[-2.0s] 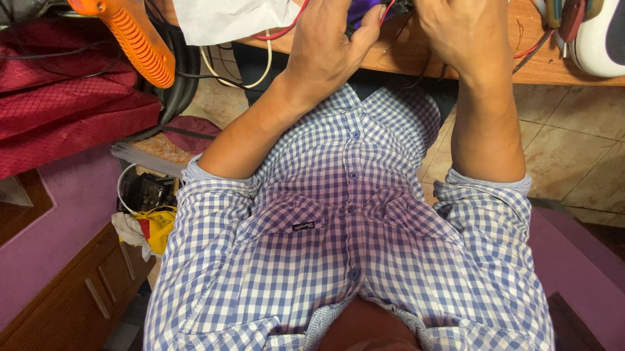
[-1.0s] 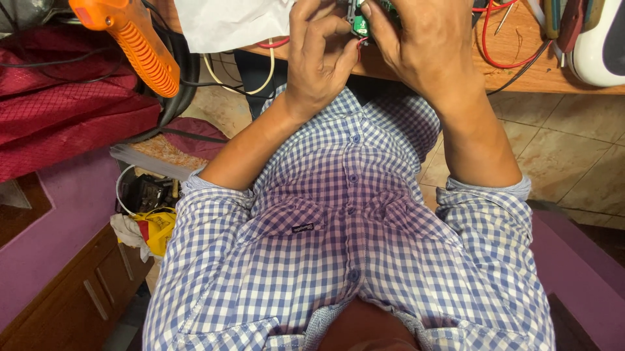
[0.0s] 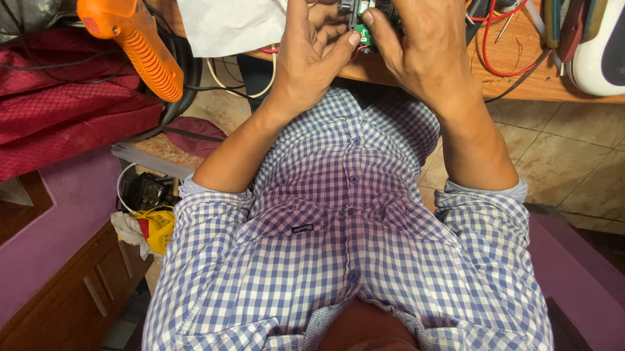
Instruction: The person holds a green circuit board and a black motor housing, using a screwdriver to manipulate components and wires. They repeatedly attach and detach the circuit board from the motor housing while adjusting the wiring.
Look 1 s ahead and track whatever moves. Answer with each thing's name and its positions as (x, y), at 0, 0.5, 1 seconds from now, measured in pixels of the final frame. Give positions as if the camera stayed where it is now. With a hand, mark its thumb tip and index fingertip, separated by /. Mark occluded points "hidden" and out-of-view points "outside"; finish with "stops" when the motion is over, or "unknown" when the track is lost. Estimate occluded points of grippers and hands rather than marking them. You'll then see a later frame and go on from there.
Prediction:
green circuit board: (364, 32) (367, 33) (379, 18)
black motor housing: (361, 14) (359, 14) (372, 24)
left hand: (354, 36)/outside (356, 46)/(331, 4) (343, 39)/(360, 6)
right hand: (379, 19)/(382, 1) (381, 21)/(384, 8) (379, 18)/(394, 8)

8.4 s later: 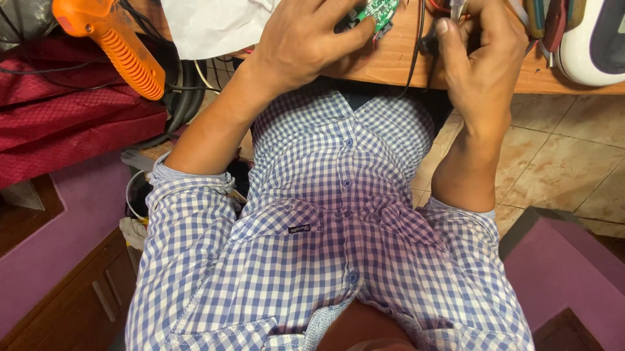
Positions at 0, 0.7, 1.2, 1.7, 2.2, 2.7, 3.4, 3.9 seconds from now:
green circuit board: (377, 13) (370, 9) (368, 11) (367, 7) (359, 4) outside (368, 2) (373, 3)
black motor housing: (359, 18) (350, 13) (350, 15) (348, 9) (342, 4) (347, 2) (347, 5) (351, 11)
clear-handled screwdriver: (457, 10) outside hidden hidden hidden hidden hidden hidden
left hand: (349, 45)/(359, 20) (362, 56)/outside (358, 52)/outside (349, 43)/outside (337, 34)/outside (341, 32)/outside (341, 31)/outside (337, 37)/(313, 10)
right hand: (451, 17)/(465, 21) (411, 8)/outside (374, 5)/outside (387, 29)/outside (374, 31)/outside (392, 25)/outside (392, 26)/outside outside

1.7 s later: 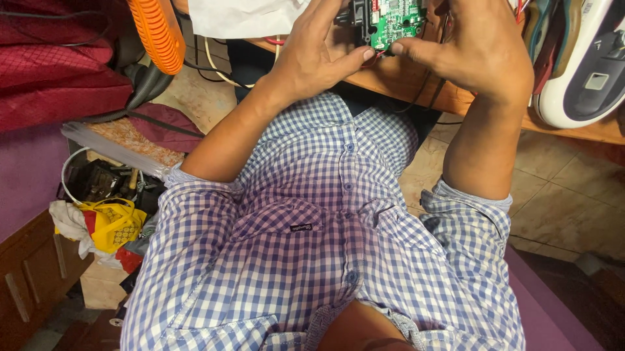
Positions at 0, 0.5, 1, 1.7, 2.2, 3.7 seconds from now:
left hand: (369, 52)/outside (363, 40)/outside (366, 39)/outside (367, 39)/outside (361, 44)/(345, 12) (362, 40)/(356, 20)
right hand: (408, 47)/(437, 13) (401, 46)/(413, 4) (415, 44)/(441, 15) (415, 44)/(441, 13) (428, 10)/outside (429, 2)/outside

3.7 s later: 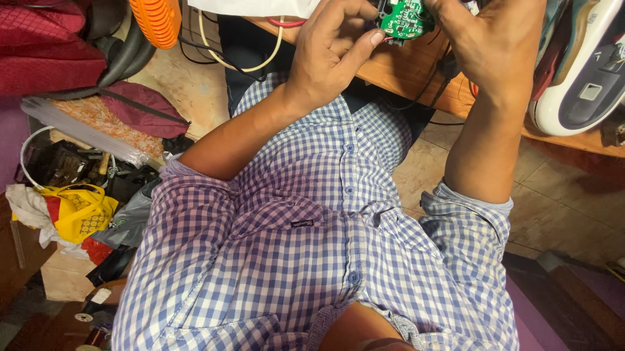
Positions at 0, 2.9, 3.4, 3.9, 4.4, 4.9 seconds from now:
green circuit board: (407, 18) hidden (425, 22) (423, 18) (429, 19) (433, 20)
black motor housing: (394, 18) hidden (409, 32) (393, 8) (395, 10) (399, 11)

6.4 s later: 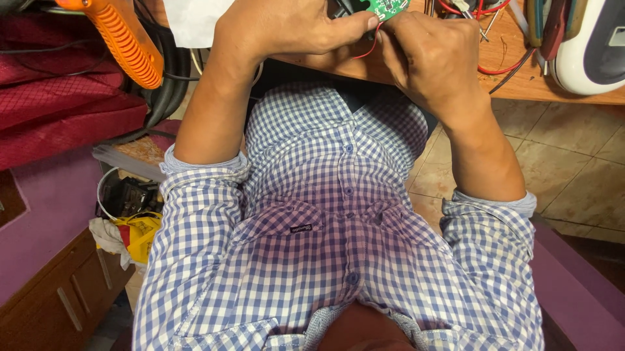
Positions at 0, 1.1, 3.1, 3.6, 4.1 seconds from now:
green circuit board: (388, 7) (390, 9) (373, 7) (376, 4) (400, 8)
black motor housing: (350, 7) (351, 10) hidden (382, 20) (370, 15)
right hand: (388, 35)/(394, 36) (382, 33)/(390, 34) (389, 38)/(397, 32) (398, 37)/(398, 23) outside

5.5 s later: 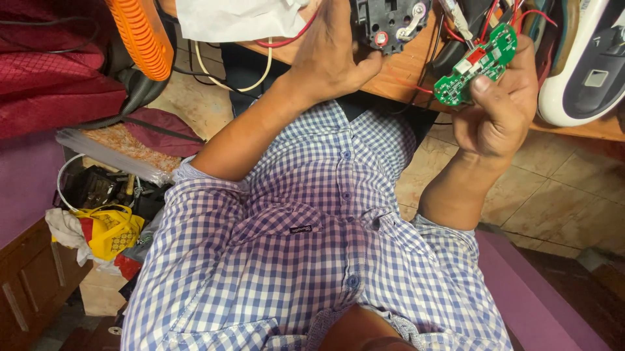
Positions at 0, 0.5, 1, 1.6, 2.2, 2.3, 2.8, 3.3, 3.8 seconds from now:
green circuit board: (476, 66) (426, 65) (408, 24) (396, 20) (429, 14) (441, 14) (429, 13) (396, 23) (396, 24)
black motor housing: (391, 20) (367, 21) stops
left hand: (374, 50)/outside (343, 53)/(345, 21) (362, 64)/(359, 56) (358, 59)/(353, 57) (369, 78)/(356, 49) (375, 81)/(371, 54) (373, 78)/(386, 58) (360, 71)/(384, 59) (359, 75)/(385, 59)
right hand: (477, 79)/(500, 36) (442, 71)/(453, 47) (417, 14)/outside (411, 3)/outside outside/(482, 13) outside/(482, 21) outside/(467, 2) (413, 8)/outside (414, 7)/outside

